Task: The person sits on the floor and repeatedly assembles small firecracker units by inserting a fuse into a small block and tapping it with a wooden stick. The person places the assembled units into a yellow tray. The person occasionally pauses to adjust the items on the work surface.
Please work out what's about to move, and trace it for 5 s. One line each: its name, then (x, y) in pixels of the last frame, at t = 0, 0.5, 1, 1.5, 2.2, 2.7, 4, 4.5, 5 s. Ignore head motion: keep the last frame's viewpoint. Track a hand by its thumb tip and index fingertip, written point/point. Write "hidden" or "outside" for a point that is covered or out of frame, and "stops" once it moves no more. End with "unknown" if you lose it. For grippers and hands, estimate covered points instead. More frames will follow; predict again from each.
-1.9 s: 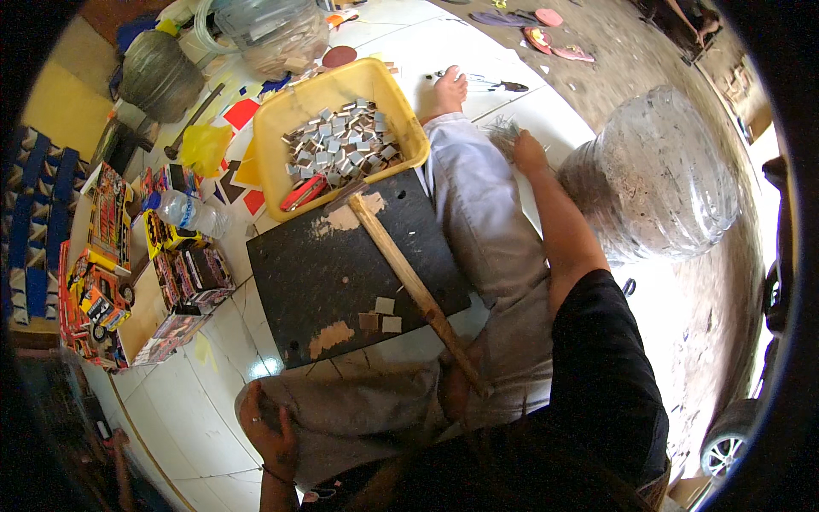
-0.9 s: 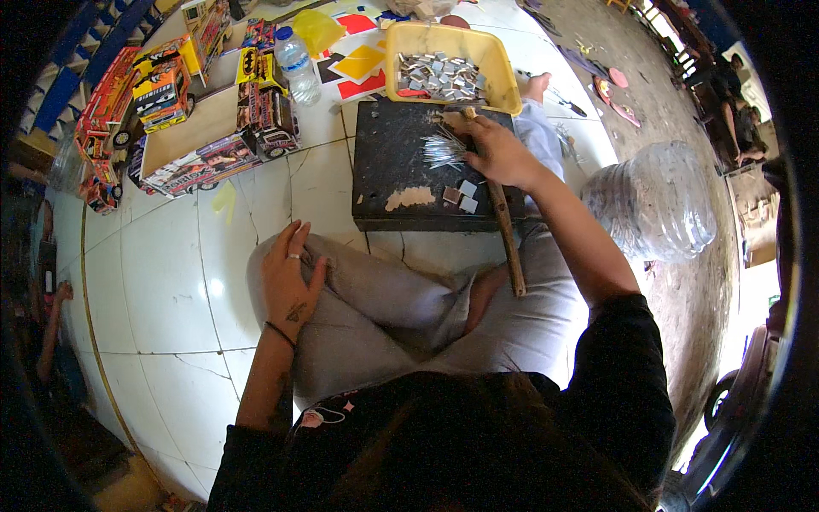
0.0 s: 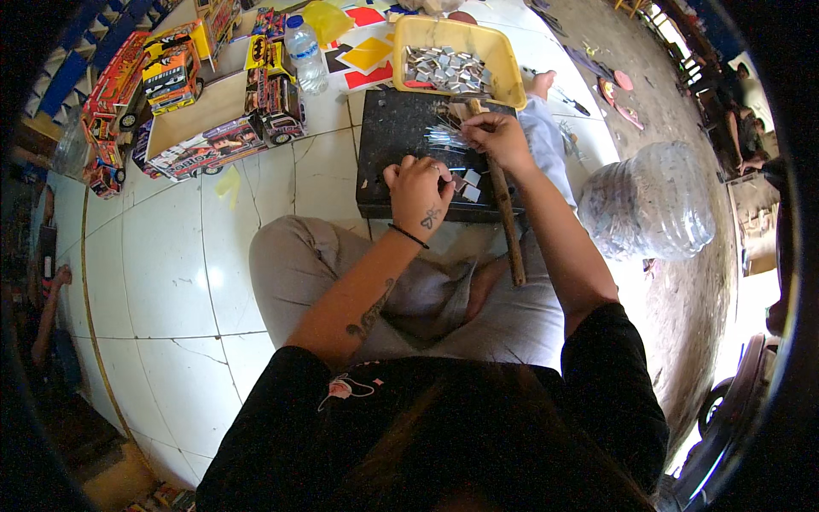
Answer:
wooden-handled hammer: (503, 195) (503, 195) (503, 195) (503, 195) (503, 195) (503, 195) (503, 195) (503, 169) (479, 202)
small square block: (439, 176) (430, 172) (424, 172) (424, 171) (424, 171) (424, 170) hidden hidden hidden
single thin silver pin: hidden (471, 152) (434, 170) (432, 168) (437, 169) hidden hidden hidden hidden
left hand: (458, 188)/(446, 179) (431, 177)/(433, 168) (424, 178)/(419, 173) (426, 178)/(419, 171) (428, 175)/(423, 167) (425, 177)/(420, 169) (427, 172)/(423, 166) (429, 164)/(424, 166) (426, 165)/(420, 166)
right hand: (464, 130)/(462, 130) (476, 142)/(473, 139) (439, 166)/(440, 164) (435, 167)/(437, 159) (444, 163)/(444, 161) (435, 168)/(437, 163) (431, 168)/(432, 160) (510, 204)/(518, 174) (525, 283)/(524, 240)

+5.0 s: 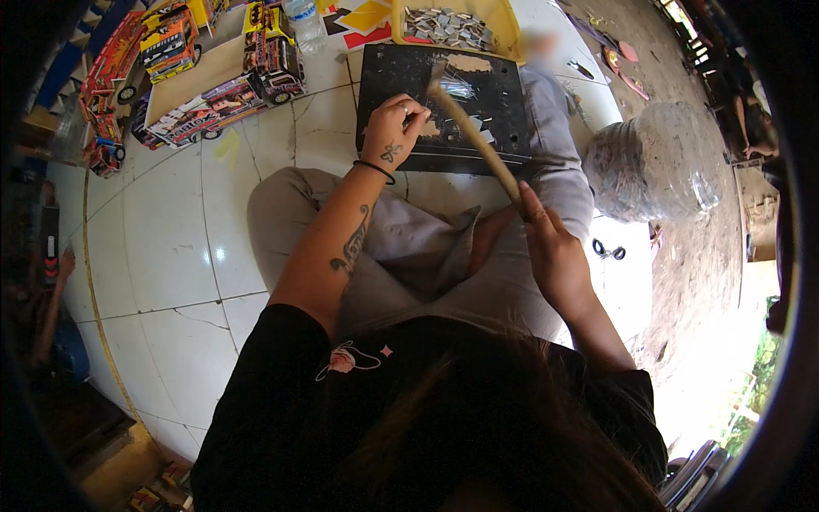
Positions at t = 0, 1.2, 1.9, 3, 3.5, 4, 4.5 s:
wooden-handled hammer: (481, 142) (526, 138) stops
small square block: hidden hidden (436, 182) (450, 147) (443, 163) hidden hidden
single thin silver pin: hidden hidden hidden (452, 125) (453, 142) (449, 162) (442, 165)
left hand: (427, 113)/(420, 115) (443, 157)/(439, 154) (423, 191)/(418, 185) (428, 177)/(423, 150) (437, 167)/(446, 167) (447, 179)/(439, 167) (436, 179)/(431, 189)
right hand: (531, 229)/(529, 181) (480, 157)/(488, 136) (457, 186)/(450, 172) (459, 152)/(450, 150) (461, 151)/(455, 146) (451, 160)/(450, 162) (455, 155)/(448, 165)

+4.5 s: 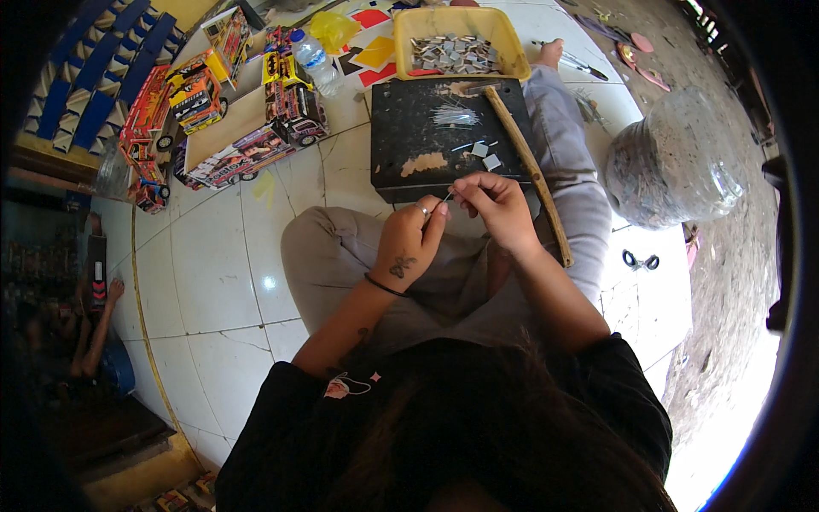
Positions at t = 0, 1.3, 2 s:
wooden-handled hammer: (531, 164) (527, 152) (501, 155)
left hand: (442, 209)/(440, 218) (440, 147)/(438, 145) (446, 141)/(439, 146)
right hand: (456, 185)/(453, 195) (533, 192)/(541, 158) (548, 244)/(539, 194)

